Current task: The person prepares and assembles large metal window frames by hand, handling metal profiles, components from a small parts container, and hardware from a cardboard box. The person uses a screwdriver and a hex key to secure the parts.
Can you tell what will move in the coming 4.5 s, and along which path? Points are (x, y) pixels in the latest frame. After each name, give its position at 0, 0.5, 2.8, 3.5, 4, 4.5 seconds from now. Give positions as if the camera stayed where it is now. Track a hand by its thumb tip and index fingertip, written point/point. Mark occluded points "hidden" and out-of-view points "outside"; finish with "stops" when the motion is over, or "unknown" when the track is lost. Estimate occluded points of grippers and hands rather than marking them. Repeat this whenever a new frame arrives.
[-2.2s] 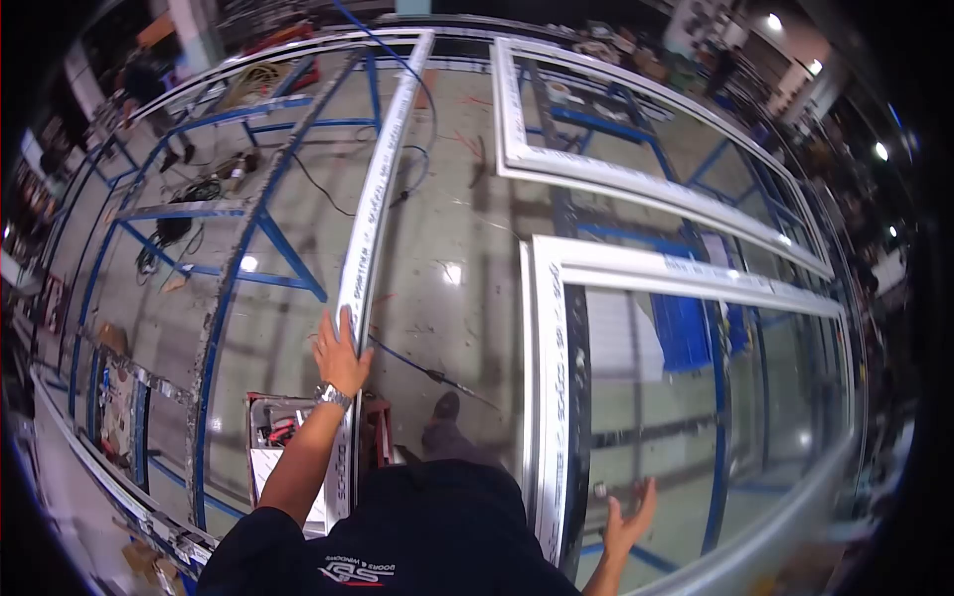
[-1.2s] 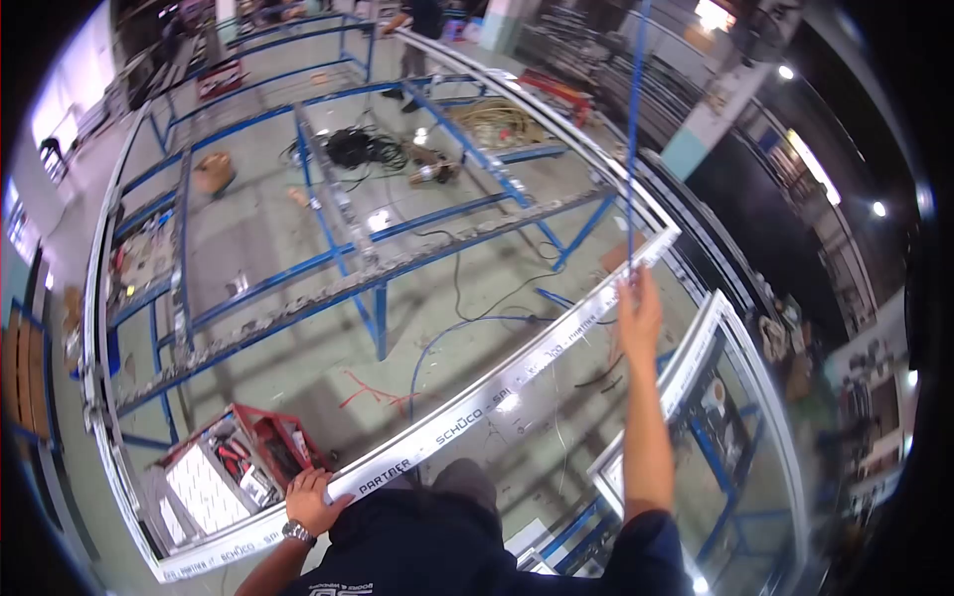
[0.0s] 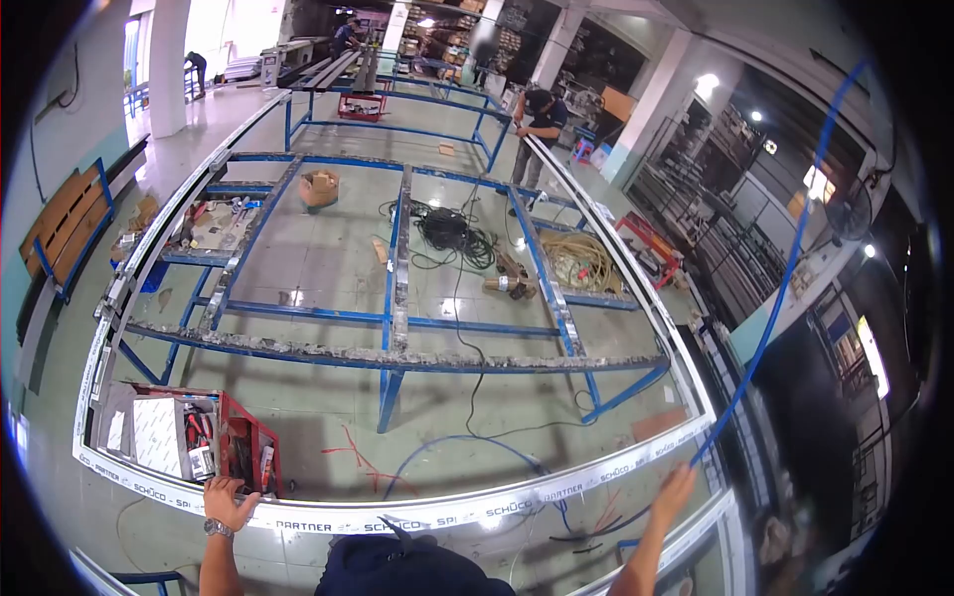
blue air hose: (730, 410) (676, 456) hidden (652, 499) (682, 484) (635, 545)
right hand: (685, 468)/(675, 468) (586, 529)/(582, 527) unknown

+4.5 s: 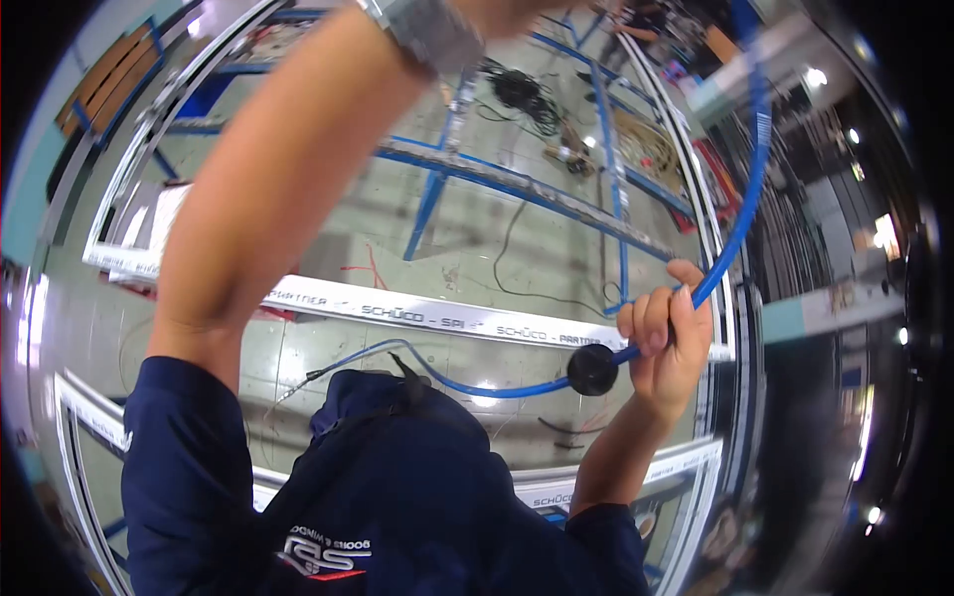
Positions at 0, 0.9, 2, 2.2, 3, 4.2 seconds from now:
blue air hose: (715, 276) (235, 234) (189, 84) (165, 89) hidden hidden
red metal tool cart: (215, 213) (215, 213) (215, 213) (215, 213) (215, 213) (224, 235)
left hand: (778, 11)/outside (218, 287)/(211, 271) (157, 182)/(150, 159) (151, 170)/(146, 141) (147, 281)/(146, 265) (253, 257)/(240, 255)
right hand: (686, 292)/(669, 260) outside (222, 241)/(210, 184) (167, 254)/(162, 211) unknown

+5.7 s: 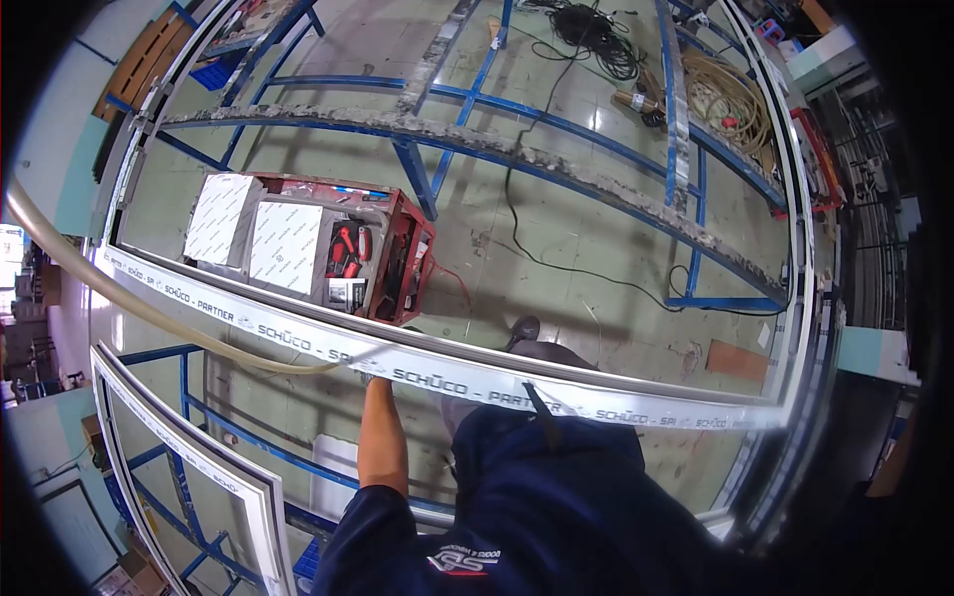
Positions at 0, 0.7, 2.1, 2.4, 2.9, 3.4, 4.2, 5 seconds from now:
red metal tool cart: (316, 250) (426, 267) (644, 324) (678, 341) (718, 355) (737, 365) (748, 373) (754, 371)
white printed cardboard box: (286, 246) (402, 269) (662, 346) (697, 355) (739, 366) (751, 368) (760, 394) (762, 389)
left hand: (375, 303)/(358, 304) (479, 342)/(456, 337) (687, 404)/(683, 397) (712, 414)/(710, 406) (745, 415)/(745, 409) (758, 410)/(755, 412) (773, 412)/(770, 412) (776, 412)/(773, 412)

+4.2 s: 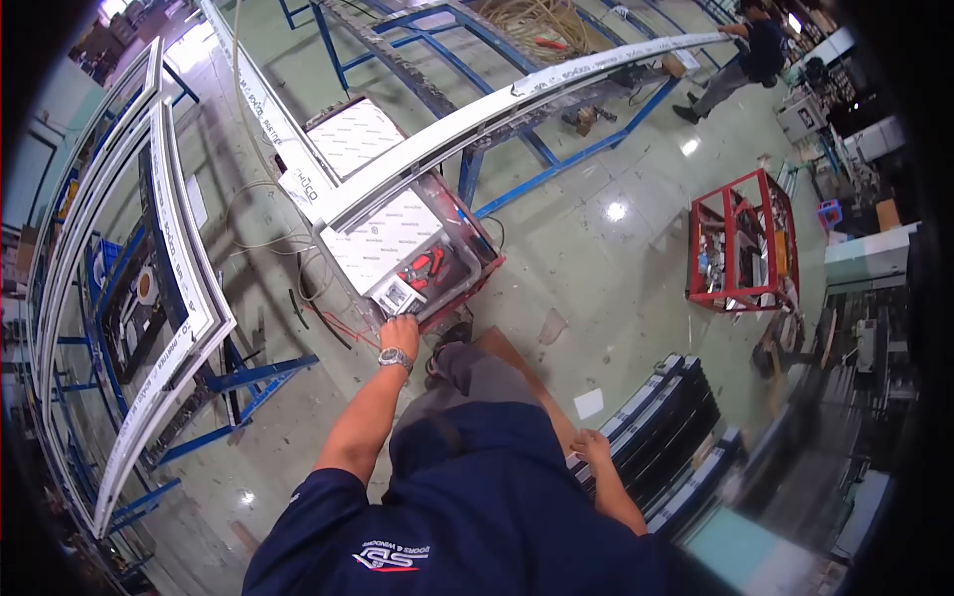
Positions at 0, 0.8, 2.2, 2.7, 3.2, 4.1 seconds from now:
red metal tool cart: (395, 223) (404, 243) (391, 251) stops
white printed cardboard box: (380, 241) (393, 255) (363, 301) (382, 272) stops
left hand: (410, 325)/(409, 328) (429, 351)/(427, 350) (393, 361)/(400, 352) (380, 329)/(370, 345) (534, 46)/(526, 42) (540, 56)/(536, 63)
right hand: (583, 430)/(581, 430) (618, 397)/(613, 400) (619, 154)/(617, 158) (582, 44)/(578, 43) (579, 66)/(573, 68) (576, 49)/(574, 52)

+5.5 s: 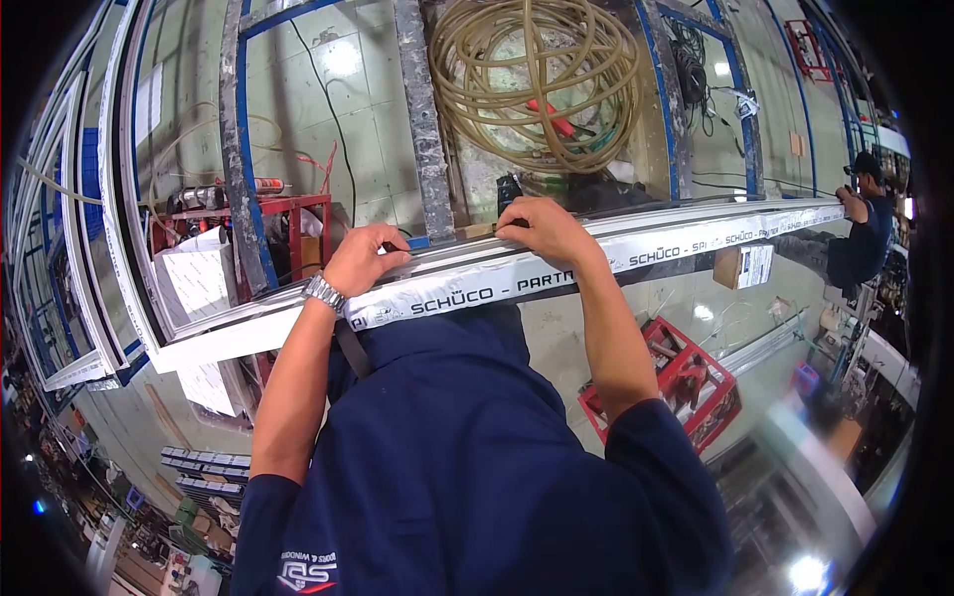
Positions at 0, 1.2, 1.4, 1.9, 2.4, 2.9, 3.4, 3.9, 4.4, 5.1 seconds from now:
white printed cardboard box: (209, 387) (209, 387) (209, 387) (198, 379) (212, 367) (203, 408) (221, 462) (217, 401) (225, 386) (210, 407)
left hand: (404, 258)/(401, 250) (361, 257)/(363, 242) (295, 315)/(288, 293) (219, 401)/(217, 409) (205, 394)/(219, 391) (193, 433)/(204, 429) (215, 487)/(220, 478) (206, 431)/(213, 417) (219, 415)/(230, 412) (237, 432)/(214, 431)
right hand: (504, 234)/(505, 227) (518, 199)/(514, 190) (518, 198)/(513, 170) (388, 258)/(382, 230) (228, 356)/(214, 338) (243, 357)/(227, 332) (246, 364)/(226, 338) (251, 352)/(232, 325) (241, 428)/(226, 413) (216, 407)/(228, 386)

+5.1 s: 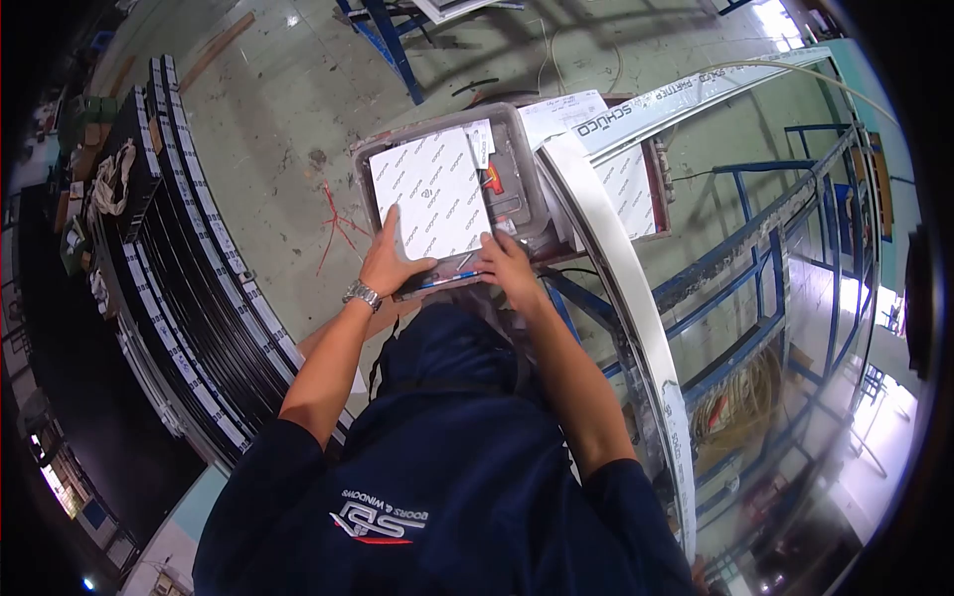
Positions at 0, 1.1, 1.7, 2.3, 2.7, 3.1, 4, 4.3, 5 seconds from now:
white printed cardboard box: (431, 195) (457, 217) (444, 169) (426, 161) (439, 156) (433, 147) (440, 156) stops
left hand: (432, 264)/(390, 206) (450, 245)/(432, 199) (409, 189)/(384, 145) (397, 157)/(370, 124) (410, 168)/(379, 133) (406, 170)/(374, 134) (407, 179)/(375, 140) stops
right hand: (484, 237)/(490, 236) (510, 238)/(498, 251) (501, 228)/(493, 229) (522, 254)/(520, 255) (533, 236)/(535, 239) (527, 240)/(528, 244) (517, 249)/(520, 244) (529, 265)/(534, 247) (562, 283)/(563, 285)

